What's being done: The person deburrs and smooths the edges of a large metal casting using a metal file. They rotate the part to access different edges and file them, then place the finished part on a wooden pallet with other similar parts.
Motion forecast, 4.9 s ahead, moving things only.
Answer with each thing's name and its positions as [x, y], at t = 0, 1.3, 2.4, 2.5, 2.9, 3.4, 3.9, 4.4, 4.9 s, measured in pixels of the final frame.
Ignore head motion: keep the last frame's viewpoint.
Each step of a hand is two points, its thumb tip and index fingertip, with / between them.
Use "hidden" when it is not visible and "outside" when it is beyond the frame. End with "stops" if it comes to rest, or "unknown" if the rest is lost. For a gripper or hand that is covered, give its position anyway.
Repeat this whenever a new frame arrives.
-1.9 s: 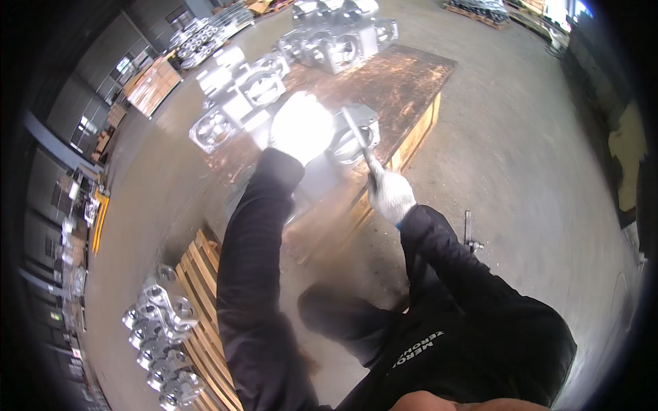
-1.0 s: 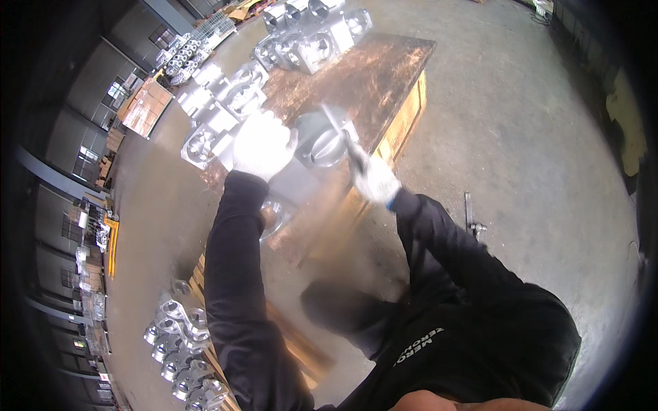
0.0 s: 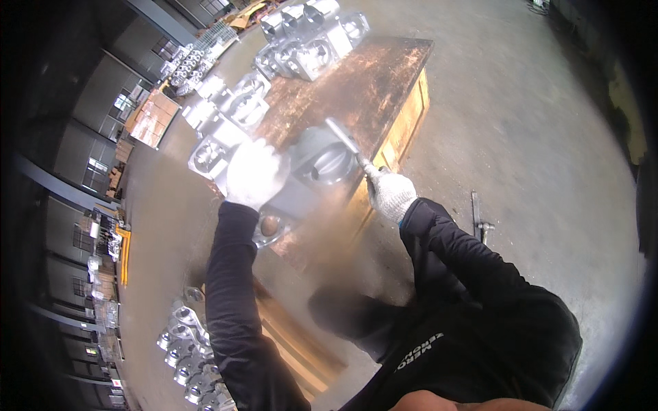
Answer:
large silver metal casting: [293, 183] [287, 177] [285, 173] [285, 173] [286, 171] [281, 171] [274, 188] [272, 211] [277, 211]
long metal hand file: [349, 142] [345, 130] [324, 117] [334, 121] [333, 119] [326, 113] [335, 112] [332, 125] [314, 150]
left hand: [283, 159]/[273, 164] [218, 154]/[220, 155] [217, 158]/[222, 156] [217, 159]/[222, 157] [217, 155]/[221, 156] [225, 156]/[226, 156] [256, 188]/[248, 185] [292, 224]/[280, 218] [301, 238]/[288, 228]
right hand: [372, 179]/[359, 150] [374, 143]/[360, 132] [364, 135]/[349, 122] [363, 137]/[350, 125] [356, 128]/[345, 121] [363, 129]/[348, 120] [355, 117]/[355, 116] [344, 134]/[334, 125] [339, 156]/[318, 149]

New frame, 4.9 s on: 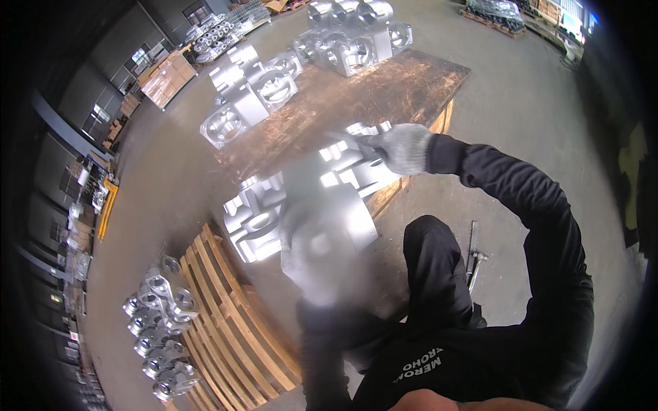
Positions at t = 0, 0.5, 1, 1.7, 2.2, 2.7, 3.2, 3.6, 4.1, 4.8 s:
large silver metal casting: [311, 193] [316, 193] [320, 187] [308, 162] [306, 157] [305, 157] [297, 158] stops
long metal hand file: [352, 142] [325, 144] [325, 144] [320, 161] [322, 162] [309, 156] [314, 135] [305, 115] [293, 99] [294, 114]
left hand: [330, 227]/[321, 213] [334, 223]/[318, 213] [293, 178]/[283, 169] [251, 116]/[253, 114] [252, 116]/[253, 118] [248, 120]/[252, 123] [251, 121]/[251, 122] [256, 117]/[259, 121] [255, 119]/[255, 123] [222, 121]/[234, 126]
right hand: [376, 154]/[355, 142] [342, 156]/[348, 159] [346, 157]/[348, 156] [313, 194]/[322, 170] [313, 192]/[308, 180] [315, 181]/[314, 158] [328, 164]/[316, 145] [327, 140]/[311, 122] [328, 128]/[309, 106] [345, 153]/[324, 129]

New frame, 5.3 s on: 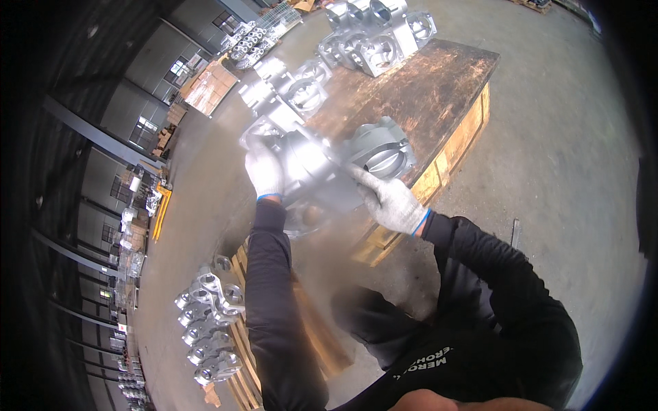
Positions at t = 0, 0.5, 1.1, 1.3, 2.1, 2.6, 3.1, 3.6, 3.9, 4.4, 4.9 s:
large silver metal casting: [321, 173] [322, 175] [334, 171] [339, 168] [342, 165] [325, 172] [325, 172] [328, 177] [321, 178] [321, 187] [335, 216]
long metal hand file: [322, 148] [310, 132] [326, 138] [329, 147] [330, 168] [314, 130] [318, 132] [312, 132] [333, 148] [340, 114] [320, 222]
left hand: [253, 137]/[263, 139] [288, 137]/[286, 128] [296, 138]/[289, 125] [312, 132]/[305, 118] [308, 103]/[312, 95] [267, 137]/[269, 133] [254, 138]/[264, 130] [260, 132]/[262, 129] [252, 140]/[246, 136] [286, 183]/[292, 176] [372, 273]/[353, 260]
right hand: [359, 185]/[342, 156] [329, 194]/[328, 166] [326, 196]/[328, 174] [332, 195]/[336, 171] [352, 176]/[341, 173] [339, 149]/[327, 144] [355, 158]/[333, 136] [359, 182]/[345, 157] [331, 211]/[335, 177] [365, 147]/[360, 139] [342, 192]/[328, 189]

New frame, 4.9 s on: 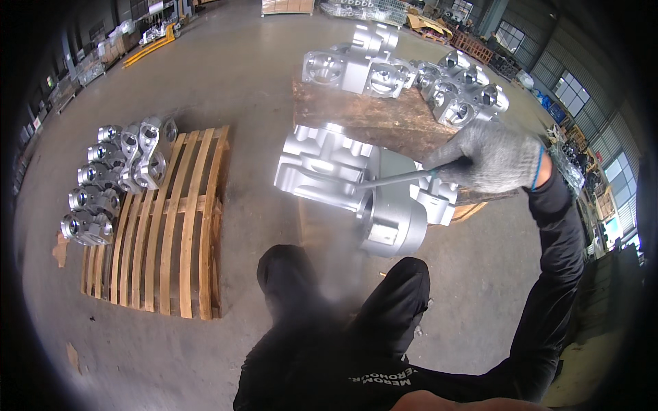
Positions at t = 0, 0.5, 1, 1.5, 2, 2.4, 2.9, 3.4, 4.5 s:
large silver metal casting: [367, 183] [366, 193] [365, 193] [368, 188] [367, 185] [369, 186] [372, 182] [373, 175] [381, 160]
long metal hand file: [396, 179] [366, 202] [372, 208] [380, 203] [362, 212] [388, 215] [378, 205] [395, 173] [389, 118]
left hand: [353, 251]/[349, 229] [356, 266]/[360, 246] [363, 274]/[366, 254] [370, 264]/[371, 240] [375, 247]/[376, 223] [368, 250]/[370, 227] [369, 243]/[372, 222] [373, 217]/[372, 202] [390, 143]/[386, 140]
right hand: [444, 178]/[429, 165] [408, 190]/[402, 185] [415, 201]/[404, 196] [429, 198]/[419, 183] [429, 200]/[409, 195] [431, 206]/[412, 194] [424, 195]/[409, 187] [437, 185]/[423, 173] [433, 134]/[426, 131]

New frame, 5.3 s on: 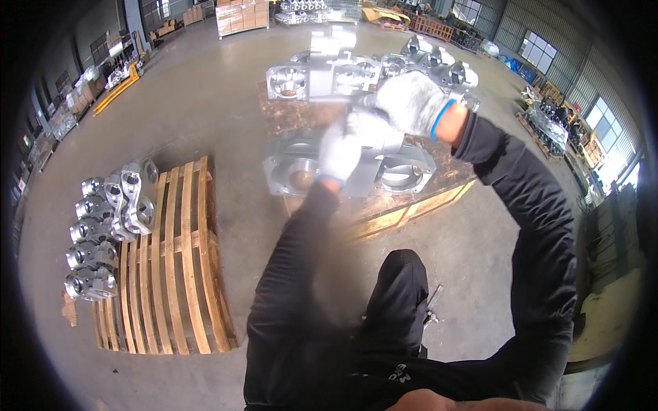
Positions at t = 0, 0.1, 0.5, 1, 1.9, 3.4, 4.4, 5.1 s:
large silver metal casting: [357, 159] [355, 159] [356, 158] [358, 164] [364, 164] [360, 168] [370, 169] [366, 173]
long metal hand file: [358, 103] [354, 102] [353, 107] [360, 113] [379, 135] [353, 105] [390, 161] [400, 169]
left hand: [349, 117]/[345, 118] [319, 125]/[307, 124] [286, 175]/[259, 153] [286, 194]/[269, 182] [364, 110]/[361, 103] [282, 192]/[287, 162] [299, 202]/[301, 172] [296, 204]/[298, 174]
right hand: [394, 108]/[390, 105] [396, 108]/[397, 106] [378, 109]/[383, 105] [405, 122]/[394, 113] [429, 152]/[420, 141] [408, 103]/[396, 100] [441, 177]/[422, 165] [438, 193]/[415, 178]

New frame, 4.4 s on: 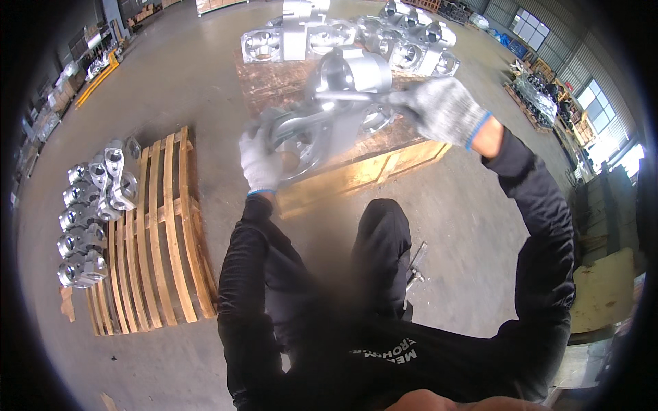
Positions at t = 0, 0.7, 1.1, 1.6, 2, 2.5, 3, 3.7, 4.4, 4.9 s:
large silver metal casting: [337, 113] [333, 116] [332, 114] [332, 116] [332, 113] [330, 113] [332, 112] [325, 120] stops
long metal hand file: [352, 97] [365, 108] [344, 107] [329, 114] [327, 124] [308, 112] [293, 136] [279, 138] [246, 141] [266, 163]
left hand: [269, 149]/[269, 119] [265, 151]/[266, 121] [265, 153]/[264, 122] [275, 147]/[263, 126] [270, 145]/[269, 117] [264, 152]/[269, 122] [277, 154]/[246, 117] [276, 171]/[256, 157] [280, 169]/[260, 151] [277, 177]/[250, 165]
right hand: [405, 110]/[385, 99] [407, 132]/[380, 115] [388, 134]/[365, 114] [371, 149]/[354, 125] [353, 156]/[347, 137] [327, 159]/[325, 143] [310, 165]/[306, 142] [306, 171]/[295, 150] [290, 181]/[275, 163] [300, 195]/[293, 173]

